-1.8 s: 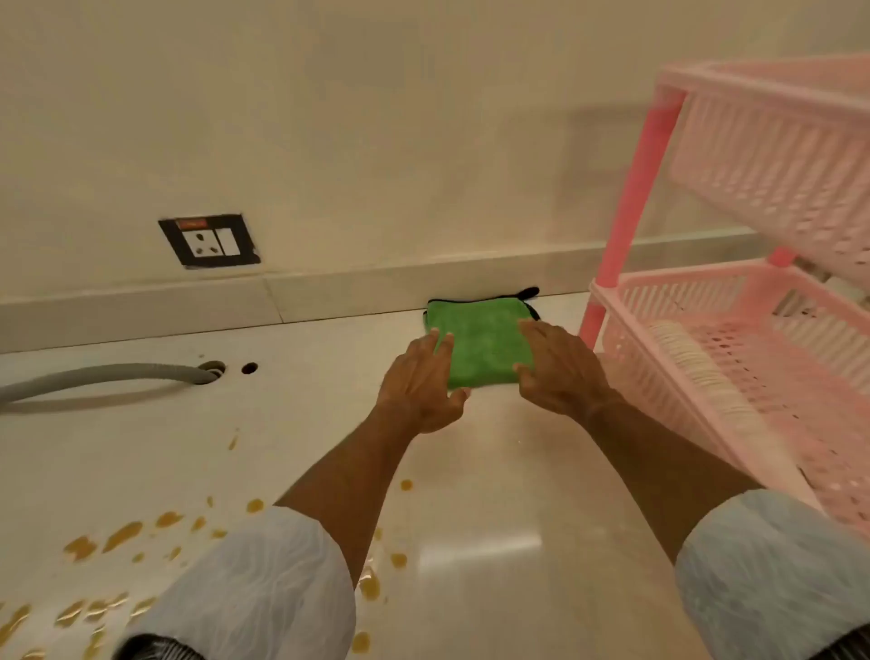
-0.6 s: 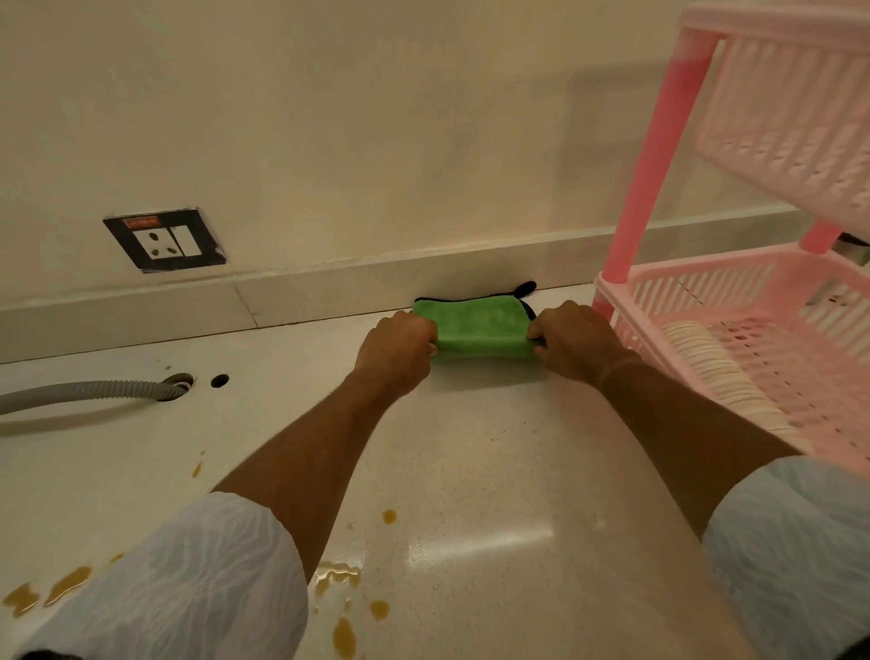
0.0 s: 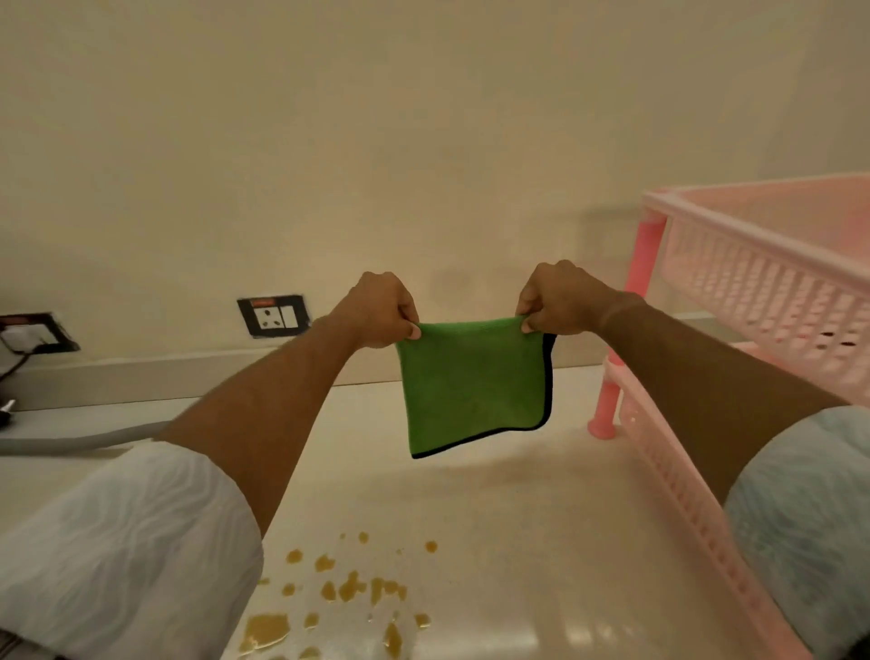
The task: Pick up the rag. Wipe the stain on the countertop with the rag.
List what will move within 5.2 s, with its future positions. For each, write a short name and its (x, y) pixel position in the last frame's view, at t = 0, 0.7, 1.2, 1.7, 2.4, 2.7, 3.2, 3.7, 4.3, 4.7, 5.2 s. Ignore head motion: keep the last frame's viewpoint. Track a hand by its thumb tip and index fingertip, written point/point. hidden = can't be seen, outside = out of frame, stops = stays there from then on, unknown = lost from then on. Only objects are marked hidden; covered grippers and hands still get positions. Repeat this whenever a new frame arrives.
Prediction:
green rag with black trim: (477, 382) (297, 448) (79, 524) (15, 569) outside outside (88, 659) outside (186, 585) outside (287, 548)
left hand: (413, 334)/(412, 326) (175, 401)/(178, 386) outside outside outside outside (4, 642)/(27, 577) (21, 645)/(40, 579) (21, 646)/(47, 574) (63, 628)/(76, 561) (63, 627)/(82, 555)
right hand: (528, 330)/(520, 321) (345, 359)/(356, 345) (145, 441)/(173, 425) (101, 521)/(109, 524) outside outside/(94, 580) (19, 642)/(108, 563) outside (127, 573)/(185, 519) outside/(193, 596) (256, 512)/(289, 478)

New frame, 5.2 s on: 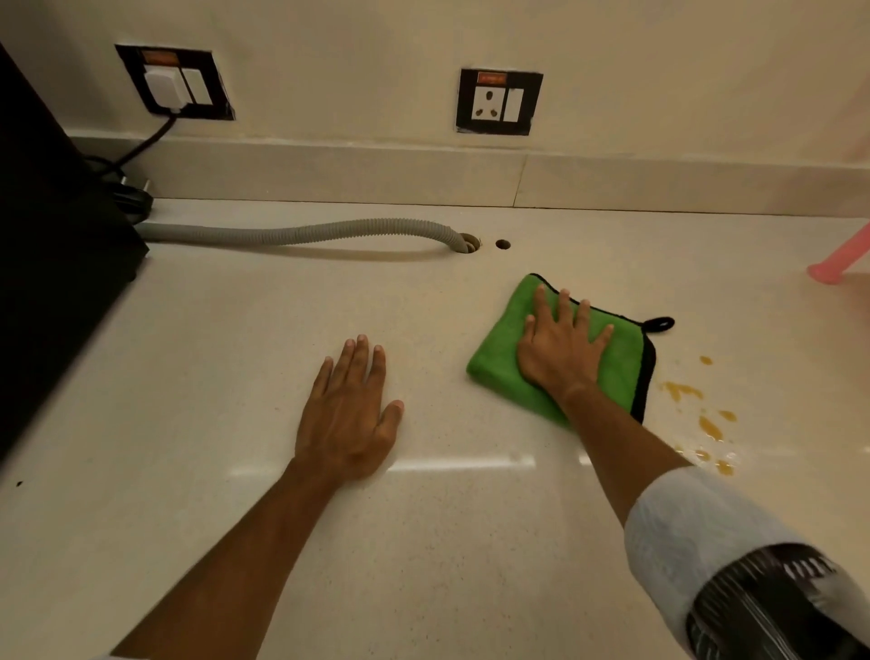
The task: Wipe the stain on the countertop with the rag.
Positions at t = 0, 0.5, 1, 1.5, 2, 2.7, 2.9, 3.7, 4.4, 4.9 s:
green rag with black trim: (568, 351) (559, 404) (619, 391) (690, 477) (684, 384) (697, 389) (599, 385) (533, 437) (477, 435) (468, 438)
left hand: (394, 399)/(374, 340) (396, 399)/(374, 342) (393, 394)/(373, 341) (433, 384)/(409, 330) (438, 388)/(412, 331) (437, 388)/(412, 330) (437, 387)/(412, 331) (406, 383)/(387, 330) (344, 418)/(323, 354) (408, 458)/(393, 385)
right hand: (528, 317)/(544, 289) (496, 387)/(499, 344) (566, 354)/(592, 323) (650, 418)/(698, 394) (625, 349)/(660, 319) (646, 347)/(687, 332) (547, 356)/(575, 325) (488, 405)/(511, 359) (426, 400)/(449, 355) (477, 406)/(485, 373)

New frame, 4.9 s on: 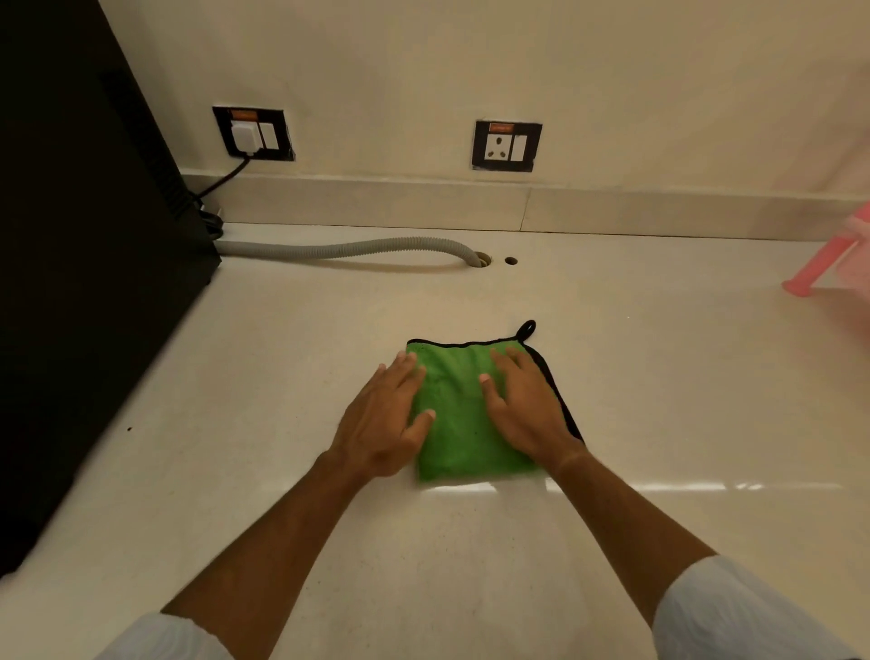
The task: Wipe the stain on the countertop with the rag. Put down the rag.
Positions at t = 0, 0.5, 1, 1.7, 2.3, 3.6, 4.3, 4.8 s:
green rag with black trim: (481, 407) (491, 410) (495, 410) (512, 379) (555, 317) (788, 250) (738, 281) (712, 292)
left hand: (433, 412)/(421, 360) (464, 475)/(451, 448) (441, 475)/(441, 463) (442, 379)/(442, 364) (485, 263)/(485, 251) (739, 202)/(739, 193) (703, 313)/(702, 318) (717, 286)/(685, 251)
right hand: (489, 379)/(495, 356) (547, 451)/(536, 450) (567, 455)/(557, 457) (575, 361)/(566, 353) (637, 272)/(629, 264) (858, 207)/(850, 203) (795, 310)/(783, 309) (712, 284)/(718, 251)

